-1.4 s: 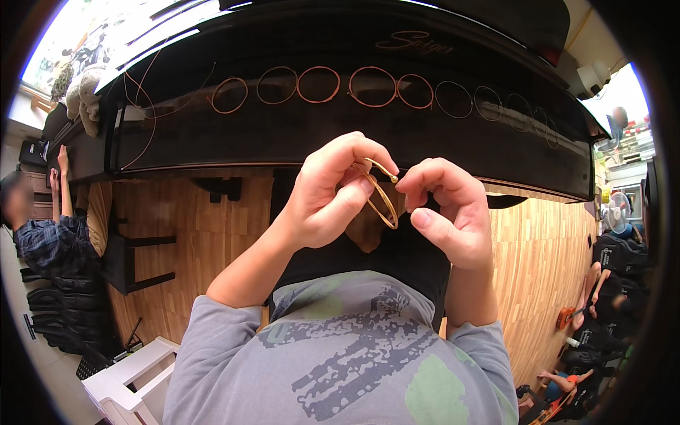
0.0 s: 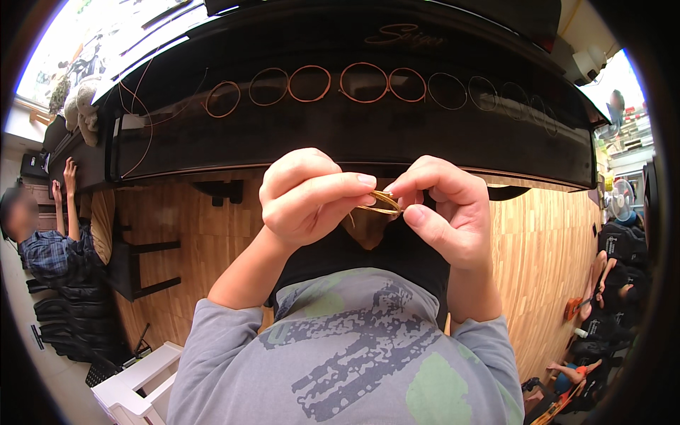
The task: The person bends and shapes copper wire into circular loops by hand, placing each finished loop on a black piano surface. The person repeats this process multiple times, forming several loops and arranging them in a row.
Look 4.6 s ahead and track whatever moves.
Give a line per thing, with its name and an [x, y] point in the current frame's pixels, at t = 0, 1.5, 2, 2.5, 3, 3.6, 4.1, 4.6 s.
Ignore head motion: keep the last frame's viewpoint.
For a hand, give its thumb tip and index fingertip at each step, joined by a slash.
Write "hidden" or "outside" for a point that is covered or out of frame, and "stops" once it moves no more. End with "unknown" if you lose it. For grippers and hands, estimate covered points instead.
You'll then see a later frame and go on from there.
golden wire coil: [375, 204] [378, 216] [378, 212] [378, 199] [379, 187] [382, 105] [394, 107] [493, 108]
left hand: [376, 196]/[370, 180] [377, 193]/[380, 188] [377, 198]/[381, 188] [375, 178]/[381, 170] [368, 161]/[377, 149] outside outside/[458, 422] outside
right hand: [403, 208]/[398, 195] [405, 210]/[396, 208] [398, 210]/[394, 208] [395, 193]/[397, 188] [404, 170]/[405, 152] [413, 112]/[404, 116] [426, 113]/[420, 116] [509, 129]/[504, 127]

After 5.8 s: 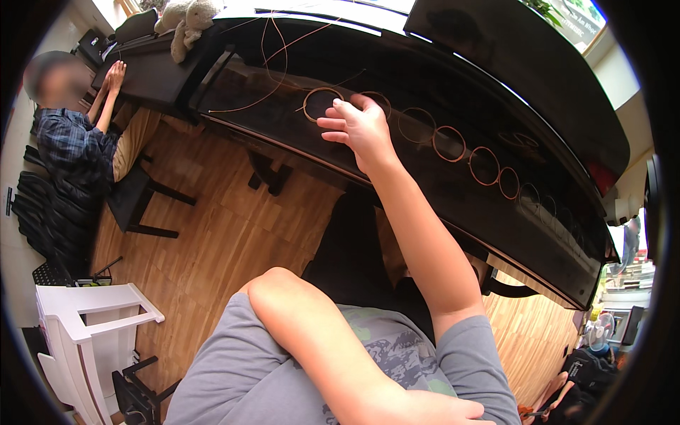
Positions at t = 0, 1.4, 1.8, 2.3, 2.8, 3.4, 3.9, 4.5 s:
golden wire coil: [323, 105] [340, 103] [355, 107] [356, 106] [358, 106] [362, 108] stops
small copper wire coil: [373, 108] [381, 112] [397, 117] [396, 117] [396, 116] [402, 119] stops
thin dull copper wire coil: [416, 125] [416, 125] [416, 125] [416, 125] [416, 125] [436, 150] [442, 137] [442, 137]
bright copper wire coil: [448, 143] [454, 145] [466, 151] [475, 153] stops
reddish copper wire coil: [509, 183] [509, 183] [509, 183] [513, 198] [511, 196] [521, 186] stops
left hand: outside [402, 176]/[397, 126] [409, 185]/[409, 131] [408, 180]/[411, 133] [408, 181]/[407, 129] [413, 184]/[414, 133] [360, 128]/[353, 111] [390, 182]/[389, 166]
right hand: [338, 98]/[344, 100] [419, 168]/[436, 134] [432, 173]/[447, 139] [494, 215]/[514, 202] [510, 199]/[529, 189] [511, 199]/[521, 190] [433, 214]/[437, 201] [429, 186]/[435, 178]

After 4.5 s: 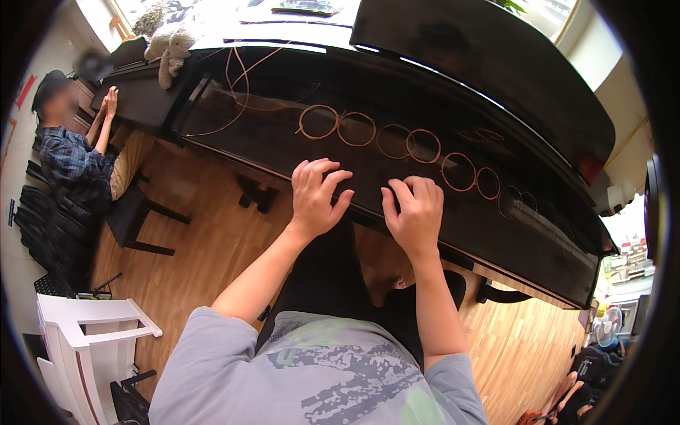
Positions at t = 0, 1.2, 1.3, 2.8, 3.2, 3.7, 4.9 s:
long copper wire: [245, 80] [328, 94] [329, 95] [404, 283] [460, 262] [423, 279] [423, 290]
left hand: [350, 191]/[347, 176] [334, 189]/[338, 187] [343, 199]/[348, 196] [420, 254]/[428, 260] [423, 318]/[435, 226] [418, 285]/[434, 270] [422, 296]/[429, 295]
right hand: [388, 192]/[394, 184] [343, 172]/[359, 122] [354, 166]/[356, 139] [367, 332]/[337, 313] [421, 304]/[429, 300] [394, 298]/[405, 299] [433, 303]/[440, 305]

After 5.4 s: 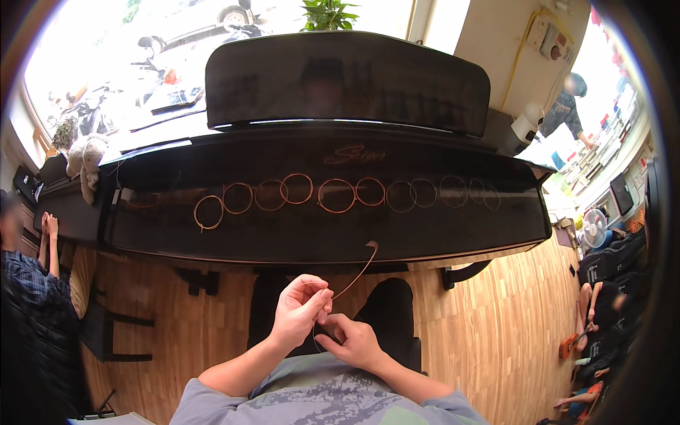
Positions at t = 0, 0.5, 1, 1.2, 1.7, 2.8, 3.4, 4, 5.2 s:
long copper wire: [322, 305] [308, 314] [311, 303] [304, 305] [320, 313] [349, 313] [341, 278] [331, 306] [331, 306]
left hand: [326, 292]/[324, 286] [316, 278]/[313, 272] [311, 280]/[309, 275] [300, 276]/[299, 271] [333, 281]/[337, 272] [344, 315]/[349, 286] [314, 303]/[306, 263] [306, 331]/[300, 322] [292, 302]/[294, 300]
right hand: [320, 337]/[328, 326] [318, 359]/[303, 349] [419, 346]/[407, 323] [508, 301]/[493, 286] [377, 296]/[375, 294] [369, 293]/[360, 279] [410, 297]/[413, 250] [480, 260]/[490, 228] [367, 298]/[359, 307]

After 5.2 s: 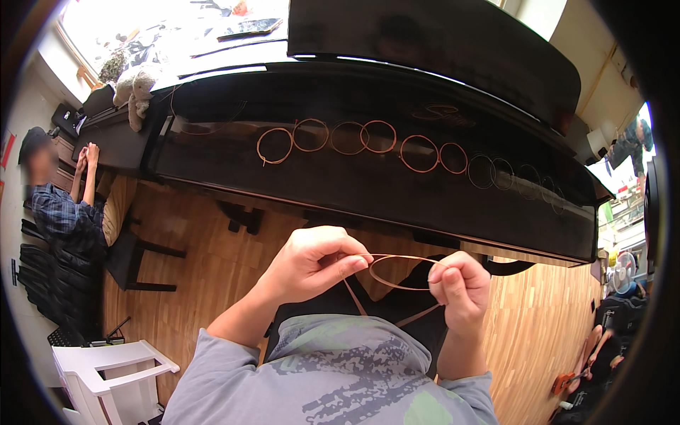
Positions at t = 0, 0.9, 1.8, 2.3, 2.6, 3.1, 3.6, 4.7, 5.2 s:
long copper wire: [404, 272] [367, 301] [384, 284] [396, 261] [396, 265] [409, 257] [404, 231] [385, 222] [397, 229]
left hand: [362, 259]/[365, 257] [350, 321]/[414, 257] [387, 261]/[404, 253] [379, 256]/[373, 253] [393, 258]/[390, 248] [374, 248]/[381, 240] [403, 199]/[406, 200] [382, 192]/[384, 202] [393, 217]/[389, 226]
right hand: [445, 271]/[432, 278] [377, 301]/[380, 294] [407, 262]/[403, 235] [422, 249]/[423, 238] [412, 252]/[413, 238] [425, 252]/[429, 243] [422, 206]/[415, 197] [434, 216]/[430, 208] [421, 218]/[414, 218]

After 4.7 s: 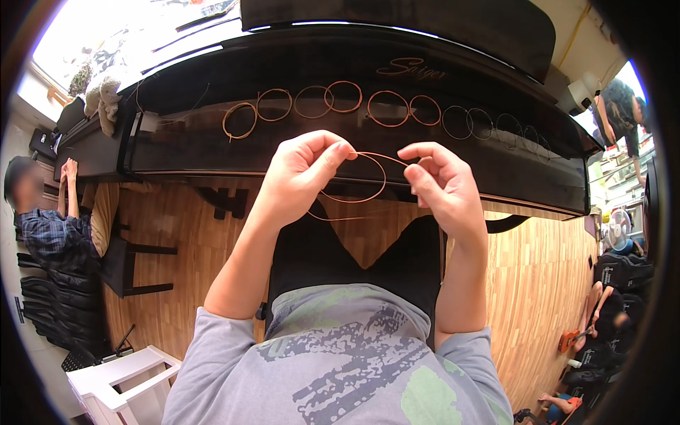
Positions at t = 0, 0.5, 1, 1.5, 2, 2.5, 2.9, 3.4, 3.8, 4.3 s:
long copper wire: [355, 177] [369, 185] [370, 192] [365, 186] [380, 178] [351, 158] [369, 158] [369, 162] [377, 158] [377, 154]
left hand: [347, 147]/[352, 157] [363, 172]/[361, 182] [355, 171]/[363, 180] [348, 150]/[359, 168] [352, 157]/[366, 168] [315, 133]/[327, 143] [327, 145]/[338, 155] [332, 148]/[338, 162] [337, 153]/[347, 165] [337, 152]/[349, 161]
right hand: [407, 166]/[402, 159] [393, 169]/[386, 171] [394, 183]/[389, 182] [392, 172]/[379, 176] [407, 146]/[393, 163] [411, 205]/[408, 179] [443, 188]/[439, 139] [467, 197]/[423, 140] [414, 176]/[412, 155] [408, 164]/[395, 151]

